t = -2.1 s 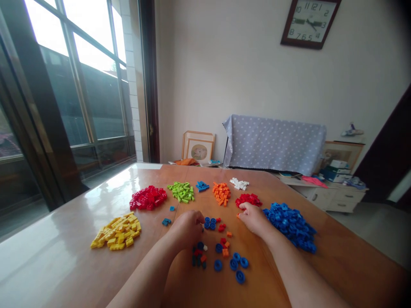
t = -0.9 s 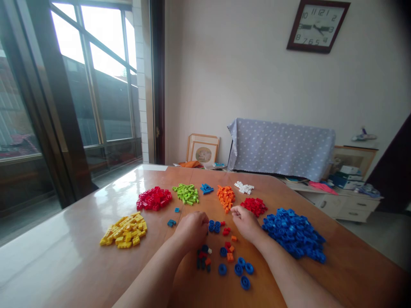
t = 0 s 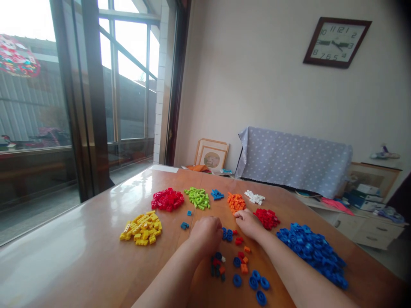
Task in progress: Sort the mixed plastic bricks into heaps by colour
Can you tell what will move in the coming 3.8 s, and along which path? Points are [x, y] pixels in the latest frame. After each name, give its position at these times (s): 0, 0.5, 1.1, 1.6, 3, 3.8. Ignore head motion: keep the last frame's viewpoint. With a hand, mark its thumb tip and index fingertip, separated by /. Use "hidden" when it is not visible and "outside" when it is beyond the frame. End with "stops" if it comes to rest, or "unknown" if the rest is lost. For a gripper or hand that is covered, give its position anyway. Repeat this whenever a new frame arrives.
round blue piece: [265, 283] [265, 283] [265, 283] [265, 283] [264, 278] [298, 246]
left hand: [219, 231]/[220, 231] [217, 230]/[220, 231] [215, 232]/[220, 231] [219, 230]/[222, 232] [227, 236]/[227, 234] [239, 232]/[241, 230]
right hand: [239, 220]/[235, 219] [240, 218]/[235, 217] [236, 235]/[235, 236] [238, 233]/[237, 236] [276, 285]/[270, 276] [301, 252]/[295, 242]

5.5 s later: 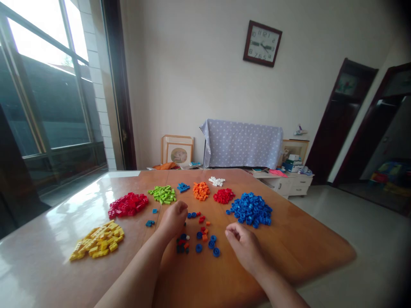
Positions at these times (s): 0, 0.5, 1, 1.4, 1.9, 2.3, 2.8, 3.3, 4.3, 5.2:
round blue piece: [216, 252] [216, 252] [221, 242] [222, 247] [240, 236] [252, 229] [266, 220] hidden hidden hidden
left hand: [186, 210]/[187, 210] [184, 215]/[186, 210] [185, 226]/[187, 218] [213, 256]/[217, 244] [224, 263]/[226, 245] [225, 261]/[226, 248] [231, 259]/[232, 256] [231, 259]/[232, 250] [221, 256]/[221, 249] [194, 254]/[193, 237]
right hand: [230, 231]/[228, 232] [212, 246]/[217, 241] [217, 243]/[219, 242] [228, 236]/[224, 242] [225, 244]/[222, 238] [228, 250]/[227, 247] [268, 221]/[264, 217] [265, 226]/[258, 219] [262, 217]/[260, 211] [224, 238]/[219, 231]

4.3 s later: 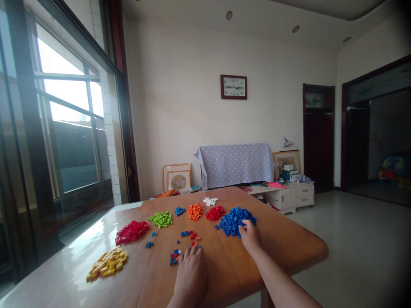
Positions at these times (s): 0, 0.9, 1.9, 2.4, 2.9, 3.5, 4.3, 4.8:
left hand: [202, 259]/[205, 255] [182, 261]/[182, 248] [194, 259]/[196, 252] [195, 258]/[198, 254] [195, 256]/[198, 254] [197, 255]/[199, 249] [192, 249]/[191, 242] [187, 248]/[184, 241]
right hand: [242, 226]/[242, 221] [208, 247]/[205, 242] [238, 226]/[238, 222] [248, 225]/[249, 218] unknown

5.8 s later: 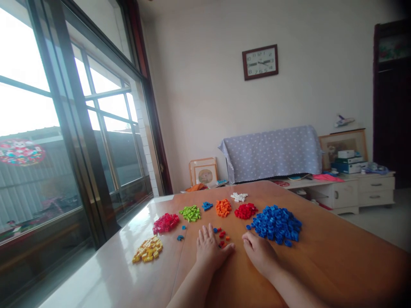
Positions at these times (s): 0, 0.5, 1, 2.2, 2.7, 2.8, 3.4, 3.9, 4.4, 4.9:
left hand: [232, 247]/[210, 225] [226, 230]/[221, 231] [201, 224]/[202, 225] [207, 250]/[210, 231] [209, 245]/[213, 238] [208, 244]/[211, 237] [197, 242]/[199, 241] [175, 244]/[178, 238] [175, 244]/[176, 239] [202, 249]/[206, 246]
right hand: [248, 240]/[243, 244] [247, 240]/[243, 244] [247, 241]/[244, 244] [226, 231]/[225, 237] stops

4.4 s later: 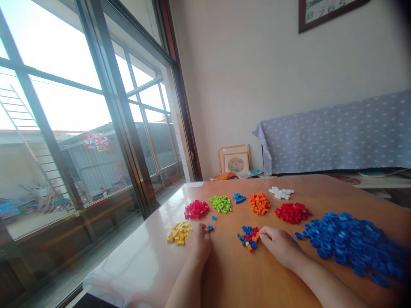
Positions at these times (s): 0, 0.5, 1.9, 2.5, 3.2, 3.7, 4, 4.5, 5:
left hand: [205, 233]/[206, 228] [234, 247]/[239, 244] [210, 235]/[211, 231] [215, 235]/[219, 230] [228, 235]/[231, 234] [208, 230]/[208, 224] [212, 232]/[212, 228] [215, 229]/[216, 226] [237, 238]/[239, 238]

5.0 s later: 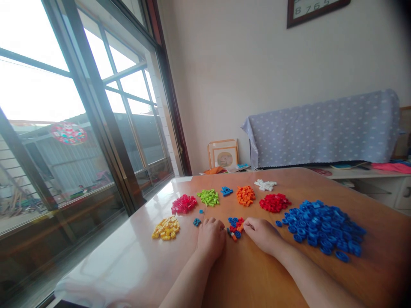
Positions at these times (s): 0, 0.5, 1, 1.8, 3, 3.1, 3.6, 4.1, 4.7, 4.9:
small dark teal brick: hidden hidden hidden [216, 227] [198, 222] [198, 223] [198, 223] hidden hidden hidden
left hand: [222, 231]/[224, 230] [194, 222]/[195, 217] [200, 224]/[200, 220] [213, 229]/[215, 229] [193, 223]/[194, 223] [195, 224]/[196, 223] [230, 236]/[236, 234] [210, 230]/[212, 228] [204, 225]/[205, 221] [200, 224]/[200, 221]

